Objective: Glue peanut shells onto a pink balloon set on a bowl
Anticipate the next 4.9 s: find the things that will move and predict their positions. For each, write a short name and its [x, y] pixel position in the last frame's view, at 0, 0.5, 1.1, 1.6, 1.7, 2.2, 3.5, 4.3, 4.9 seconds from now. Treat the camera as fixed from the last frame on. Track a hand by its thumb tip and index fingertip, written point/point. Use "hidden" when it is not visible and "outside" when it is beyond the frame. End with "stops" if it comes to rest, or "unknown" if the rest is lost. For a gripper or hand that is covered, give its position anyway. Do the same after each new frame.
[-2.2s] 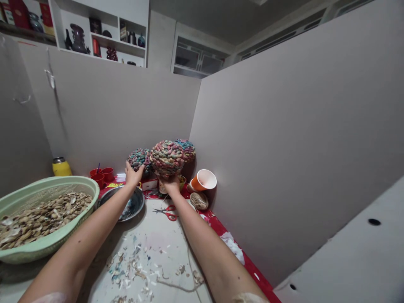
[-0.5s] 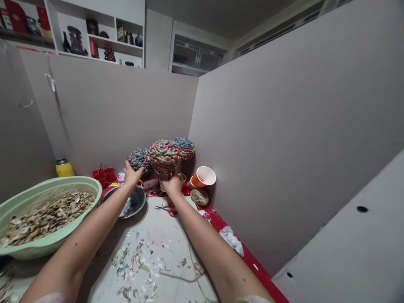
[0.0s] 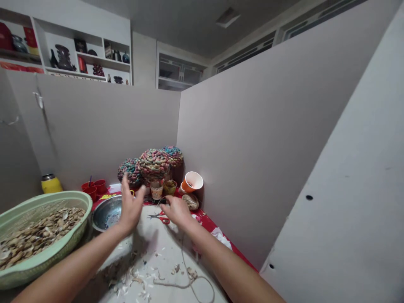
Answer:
orange paper cup: [192, 182] [192, 182] [192, 182] [192, 182] [192, 182] [192, 182] [192, 182] [188, 183] [180, 197]
loose piece of twine: [189, 284] [189, 284] [189, 284] [187, 278] [186, 277] [183, 272] [123, 255] hidden hidden
left hand: [142, 186]/[126, 172] [175, 301]/[184, 269] outside outside [162, 302]/[173, 284] outside/[184, 281] [108, 266]/[110, 258] [158, 242]/[166, 229] [181, 213]/[167, 186]
right hand: [162, 205]/[165, 204] [160, 228]/[170, 238] [164, 233]/[161, 232] [150, 250]/[150, 249] [161, 250]/[158, 243] [191, 271]/[186, 254] [156, 230]/[151, 220] [189, 191]/[189, 192] [186, 210]/[181, 208]

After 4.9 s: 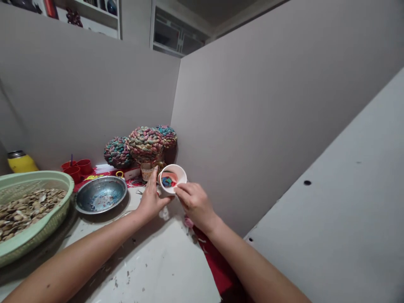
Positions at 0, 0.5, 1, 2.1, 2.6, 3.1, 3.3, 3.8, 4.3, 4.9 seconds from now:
orange paper cup: [172, 179] [171, 201] [169, 196] [177, 151] [176, 156] [176, 159] stops
pink balloon: hidden hidden [173, 200] [196, 186] [190, 190] [189, 193] [184, 196] [156, 210] [138, 231] [136, 217]
left hand: [171, 195]/[158, 169] [168, 206]/[168, 187] [169, 206]/[165, 184] [183, 160]/[174, 150] [182, 165]/[171, 156] [182, 170]/[176, 159] [180, 179]/[180, 178] [151, 203]/[148, 198] [140, 222]/[138, 213] [123, 214]/[124, 212]
right hand: [177, 193]/[172, 190] [175, 214]/[167, 211] [177, 198]/[172, 202] [203, 180]/[198, 182] [198, 183]/[192, 184] [195, 183]/[191, 190] [191, 186]/[186, 193] [161, 209]/[160, 209] [137, 226]/[139, 228] [144, 206]/[146, 210]

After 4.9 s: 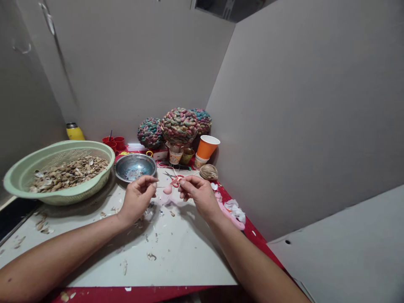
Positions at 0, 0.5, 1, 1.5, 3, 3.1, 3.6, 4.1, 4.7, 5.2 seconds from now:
pink balloon: [169, 189] [182, 186] [183, 187] [176, 193] [179, 193] [179, 193] [174, 194] [189, 180] [212, 168] [215, 169]
long strand of jute twine: [164, 186] [164, 186] [163, 186] hidden [179, 182] [176, 183] hidden hidden hidden [187, 177]
left hand: [158, 184]/[158, 183] [163, 188]/[160, 192] [175, 197]/[172, 198] [173, 195]/[175, 197] [168, 186]/[162, 189] [169, 187]/[162, 190] [172, 181]/[169, 183] [177, 183]/[176, 181] [190, 187]/[192, 187] [176, 175]/[178, 177]
right hand: [178, 181]/[178, 185] [189, 177]/[188, 183] [188, 180]/[185, 184] [179, 196]/[178, 200] [200, 176]/[199, 187] [195, 176]/[198, 189] [180, 194]/[176, 192] [196, 180]/[193, 180] [216, 172]/[213, 171] [218, 171]/[215, 170]

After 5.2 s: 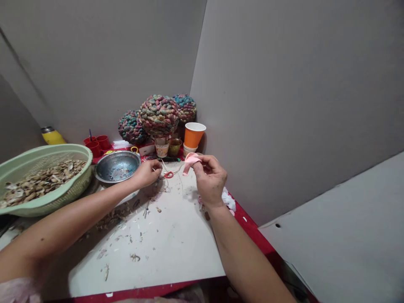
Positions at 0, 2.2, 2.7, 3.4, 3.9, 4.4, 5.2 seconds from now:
pink balloon: [191, 160] hidden [227, 138] [232, 144] [223, 156] [225, 158] [241, 159]
long strand of jute twine: [175, 171] hidden [180, 185] [187, 185] stops
left hand: [159, 171]/[162, 172] [158, 208]/[157, 216] [125, 208]/[122, 217] [163, 175]/[163, 177] [167, 170]/[164, 170] [151, 207]/[148, 210] [131, 199]/[127, 199]

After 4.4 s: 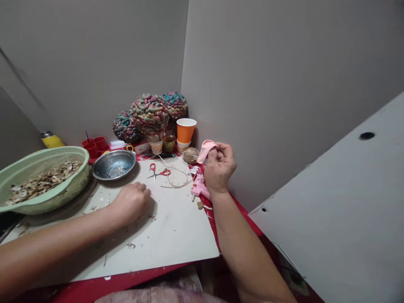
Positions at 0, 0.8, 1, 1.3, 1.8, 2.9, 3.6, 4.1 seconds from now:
pink balloon: [206, 149] [214, 148] [221, 147] [217, 147] [208, 148] [200, 151] stops
red-handled scissors: [159, 172] [159, 172] [159, 172] [159, 172] [159, 172] [162, 168] [185, 167] [185, 172]
left hand: [145, 200]/[143, 203] [127, 194]/[123, 195] [143, 190]/[140, 194] [194, 206]/[193, 208] [172, 214]/[171, 220] [156, 180]/[160, 176] [183, 174]/[187, 172] [169, 172]/[169, 166]
right hand: [212, 148]/[210, 147] [222, 146]/[220, 147] [230, 145]/[226, 146] [223, 144]/[222, 144] [215, 147]/[213, 146] [205, 148]/[202, 147] stops

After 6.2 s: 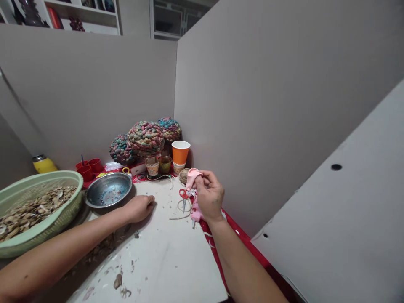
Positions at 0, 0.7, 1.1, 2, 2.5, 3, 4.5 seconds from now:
pink balloon: [192, 177] [194, 176] [193, 177] [132, 213] [120, 220] [131, 233] [146, 216]
left hand: [150, 208]/[151, 211] [173, 189]/[175, 189] [159, 205]/[158, 209] [115, 224]/[124, 207] [118, 217]/[133, 213] [135, 217]/[141, 232] [137, 209]/[149, 204]
right hand: [197, 176]/[194, 174] [199, 175]/[197, 174] [197, 176]/[194, 175] [134, 202]/[140, 213] [122, 224]/[122, 229] [134, 220]/[137, 227] [149, 207]/[150, 214]

